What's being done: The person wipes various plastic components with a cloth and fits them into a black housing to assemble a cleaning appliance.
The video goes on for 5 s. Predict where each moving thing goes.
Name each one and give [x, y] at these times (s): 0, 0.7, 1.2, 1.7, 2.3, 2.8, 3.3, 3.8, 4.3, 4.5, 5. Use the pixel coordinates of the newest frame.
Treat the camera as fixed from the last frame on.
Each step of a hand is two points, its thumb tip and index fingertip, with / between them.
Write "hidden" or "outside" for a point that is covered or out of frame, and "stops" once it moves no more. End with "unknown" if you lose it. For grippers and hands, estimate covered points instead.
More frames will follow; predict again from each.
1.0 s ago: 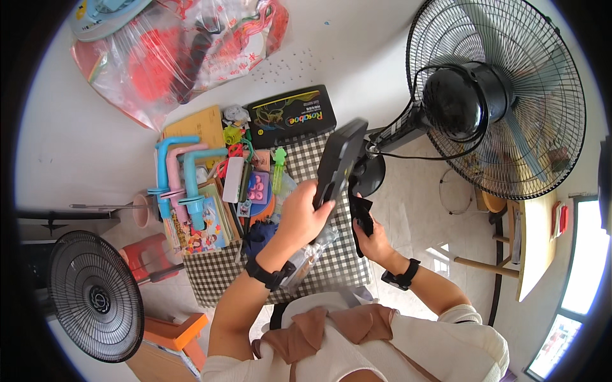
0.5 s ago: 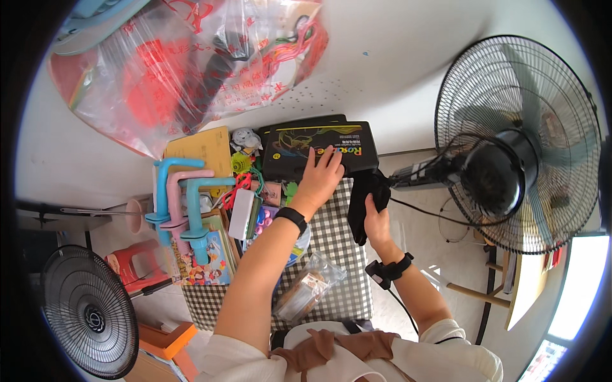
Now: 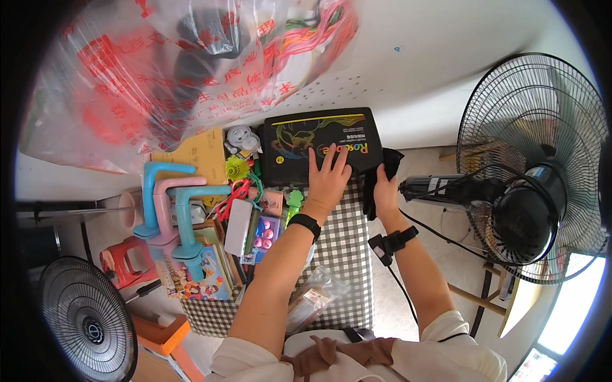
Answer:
black Rosoboe marker case: [322, 146] [306, 147] [309, 148] [310, 156] stops
black cloth: [381, 177] [367, 165] [368, 167] [376, 237] [358, 300] [345, 308] [345, 312] stops
clear plastic package: [314, 298] [314, 298] [314, 298] [314, 298] [312, 291] [311, 292] [307, 291] [275, 177] [297, 133] [297, 132] [298, 128]
left hand: [340, 173]/[342, 171] [336, 183]/[326, 180] [336, 184]/[328, 180] [289, 257]/[285, 254] [300, 311]/[288, 298] [309, 311]/[289, 295] [306, 306]/[291, 291] [283, 185]/[281, 175] [298, 132]/[302, 134] [299, 141]/[298, 147] [275, 165]/[277, 164]
right hand: [381, 165]/[379, 161] [361, 160]/[371, 150] [363, 164]/[371, 152] [378, 262]/[381, 239] [351, 327]/[338, 308] [333, 305]/[334, 290] [330, 304]/[330, 288] [325, 236]/[335, 213] [321, 174]/[327, 146] [317, 171]/[327, 143] [315, 183]/[324, 155]

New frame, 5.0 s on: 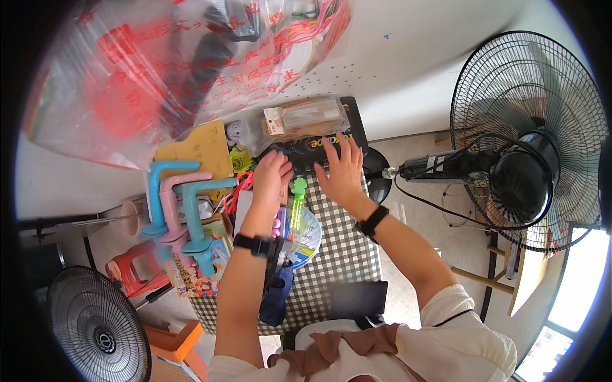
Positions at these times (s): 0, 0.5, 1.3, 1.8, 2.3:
navy folded umbrella: [277, 292] [274, 286] [307, 263] [308, 166] [304, 147]
left hand: [279, 154]/[280, 153] [284, 296]/[254, 282] [302, 275]/[300, 254] [298, 181]/[312, 157] [296, 157]/[310, 136]
right hand: [318, 169]/[325, 141] [315, 272]/[312, 261] [328, 277]/[329, 257] [324, 208]/[328, 175] [319, 183]/[323, 152]

